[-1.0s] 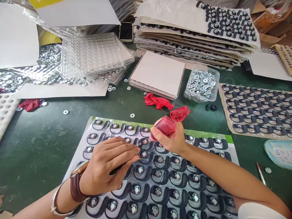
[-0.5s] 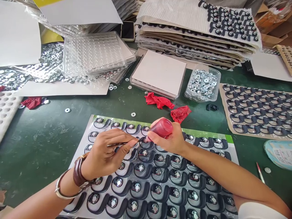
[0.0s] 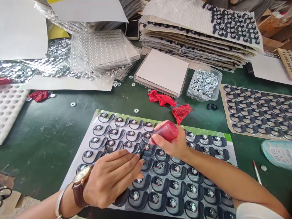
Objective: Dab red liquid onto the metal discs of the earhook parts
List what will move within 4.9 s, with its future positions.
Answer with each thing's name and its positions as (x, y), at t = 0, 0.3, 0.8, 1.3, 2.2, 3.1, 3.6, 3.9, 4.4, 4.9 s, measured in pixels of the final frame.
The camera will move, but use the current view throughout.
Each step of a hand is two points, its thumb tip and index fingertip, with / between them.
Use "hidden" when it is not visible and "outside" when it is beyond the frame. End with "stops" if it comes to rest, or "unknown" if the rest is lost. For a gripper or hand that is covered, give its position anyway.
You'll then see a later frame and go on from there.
red squeeze bottle: (164, 132) (162, 135) (165, 132) (163, 133) (164, 135) (163, 150) (160, 150) (163, 147) stops
black tweezers: (138, 159) (140, 161) (141, 161) (141, 160) (126, 169) (136, 178) (137, 180) (137, 180) stops
left hand: (139, 174)/(144, 167) (142, 177)/(146, 169) (141, 177)/(145, 167) (142, 176)/(146, 166) (136, 162)/(146, 159) (135, 197)/(139, 187) (137, 198)/(141, 188) (137, 199)/(141, 188) (136, 197)/(141, 187) (136, 194)/(142, 186)
right hand: (152, 136)/(157, 135) (149, 141)/(154, 137) (153, 134)/(157, 134) (151, 135)/(154, 134) (151, 140)/(155, 139) (149, 157)/(154, 153) (146, 156)/(151, 150) (150, 152)/(155, 148) (148, 151)/(152, 150) (149, 151)/(152, 150)

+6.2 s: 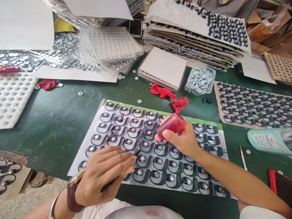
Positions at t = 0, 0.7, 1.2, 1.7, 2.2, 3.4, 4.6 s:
red squeeze bottle: (171, 126) (159, 148) (159, 147) (161, 144) (162, 145) (159, 150) (160, 161)
black tweezers: (116, 175) (137, 174) (137, 174) (137, 174) (137, 172) outside (132, 196)
left hand: (129, 167)/(138, 162) (136, 190)/(141, 179) (138, 190)/(141, 180) (137, 189)/(141, 180) (137, 186)/(142, 180) (125, 203)/(135, 197) (131, 214)/(137, 202)
right hand: (161, 134)/(162, 136) (145, 157)/(149, 148) (146, 155)/(150, 146) (149, 149)/(154, 146) (148, 149)/(153, 148) (148, 164)/(152, 157) (146, 167)/(151, 163)

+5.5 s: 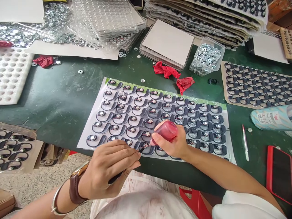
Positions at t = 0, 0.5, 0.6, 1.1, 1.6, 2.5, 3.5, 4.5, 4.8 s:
red squeeze bottle: (165, 132) (164, 133) (163, 134) (167, 133) (169, 132) (190, 134) (184, 139) (185, 137) (187, 135)
black tweezers: (121, 172) (118, 156) (118, 151) (117, 149) (121, 159) (162, 161) (162, 162) (162, 161) (163, 160)
left hand: (135, 162)/(143, 160) (133, 152)/(140, 152) (133, 149)/(139, 151) (132, 146)/(139, 148) (132, 154)/(140, 154) (163, 176)/(168, 168) (164, 180)/(167, 172) (163, 179)/(167, 171) (164, 175)/(167, 166)
right hand: (152, 135)/(155, 135) (151, 138)/(155, 137) (150, 140)/(155, 138) (154, 137)/(157, 135) (155, 135)/(159, 131) (178, 139)/(176, 134) (170, 144)/(173, 136) (172, 140)/(176, 138) (175, 137)/(176, 137)

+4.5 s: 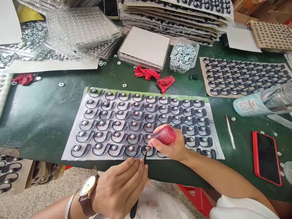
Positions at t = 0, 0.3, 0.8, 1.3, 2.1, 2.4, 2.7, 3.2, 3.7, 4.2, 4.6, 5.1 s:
red squeeze bottle: (164, 136) (166, 134) (166, 135) (165, 141) (165, 122) (163, 123) (163, 121) (164, 120) (167, 119) (164, 125) (169, 107) (163, 110)
black tweezers: (144, 162) (144, 162) (130, 181) (124, 164) (144, 147) (145, 147) (146, 146) (145, 146) (143, 143) (127, 139) (131, 151) (144, 131)
left hand: (145, 181)/(148, 172) (144, 176)/(147, 167) (140, 169)/(147, 165) (136, 157)/(141, 158) (147, 157)/(149, 153) (147, 157)/(150, 151) (147, 157)/(150, 152) (147, 158)/(150, 151) (144, 152)/(149, 148) (140, 137)/(145, 137) (140, 145)/(148, 143) (146, 141)/(149, 136)
right hand: (151, 141)/(156, 138) (154, 137)/(156, 138) (153, 140)/(155, 140) (150, 148)/(156, 145) (152, 128)/(155, 123) (150, 129)/(154, 125) (151, 127)/(155, 123) (152, 125)/(157, 124) (155, 122)/(158, 126) (151, 132)/(156, 129) (164, 111)/(161, 115) (151, 114)/(154, 111)

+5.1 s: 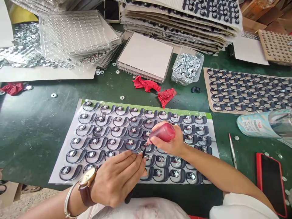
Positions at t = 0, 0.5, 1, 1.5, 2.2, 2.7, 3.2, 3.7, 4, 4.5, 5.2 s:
red squeeze bottle: (163, 133) (165, 133) (164, 131) (166, 131) (161, 134) (171, 115) (196, 84) (193, 87) (190, 89) stops
black tweezers: (142, 158) (143, 158) (142, 157) (132, 168) (126, 148) (142, 143) (125, 144) (111, 146) (112, 184) hidden hidden
crumpled red cloth: (146, 85) (146, 85) (146, 85) (146, 85) (146, 85) (146, 85) (146, 85) (146, 85) (136, 82) (159, 134) (156, 139)
left hand: (143, 171)/(147, 164) (144, 173)/(148, 164) (143, 172)/(147, 163) (141, 163)/(148, 159) (136, 148)/(141, 150) (141, 156)/(147, 150) (123, 155)/(131, 147) (102, 162)/(114, 156) (120, 160)/(129, 150) (140, 145)/(151, 141) (146, 141)/(148, 145)
right hand: (150, 139)/(153, 133) (152, 137)/(156, 131) (151, 135)/(154, 134) (154, 134)/(156, 135) (149, 141)/(154, 139) (165, 121)/(163, 124) (183, 86)/(185, 92) (169, 95)/(170, 94) (136, 82)/(138, 81) (166, 138)/(162, 136) (165, 141)/(159, 140)

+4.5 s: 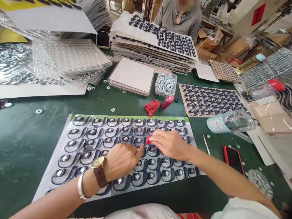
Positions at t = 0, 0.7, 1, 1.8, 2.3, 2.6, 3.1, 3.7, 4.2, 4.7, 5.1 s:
red squeeze bottle: (167, 102) (167, 102) (167, 102) (167, 102) (167, 102) (167, 102) (153, 85) (145, 90) (156, 92) (160, 100) (157, 95)
black tweezers: hidden hidden hidden (141, 153) (124, 151) (89, 157) (90, 152) (125, 100) (123, 92) (122, 100) (121, 100)
crumpled red cloth: (149, 140) (147, 145) (146, 146) (166, 124) (137, 99) (137, 98) (137, 98) (134, 99) (135, 91) (132, 107) (126, 100)
left hand: (132, 153)/(142, 148) (137, 148)/(140, 152) (138, 147)/(139, 152) (138, 148)/(137, 150) (126, 150)/(125, 144) (94, 159)/(98, 146) (95, 154)/(101, 146) (129, 101)/(127, 98) (135, 94)/(133, 95) (133, 97)/(127, 104) (128, 101)/(123, 100)
right hand: (154, 141)/(151, 141) (154, 146)/(149, 145) (152, 146)/(149, 147) (166, 117)/(164, 113) (138, 101)/(132, 94) (158, 110)/(149, 104) (151, 90)/(152, 86) (139, 90)/(141, 94) (150, 95)/(147, 86) (154, 104)/(148, 95) (157, 93)/(149, 95)

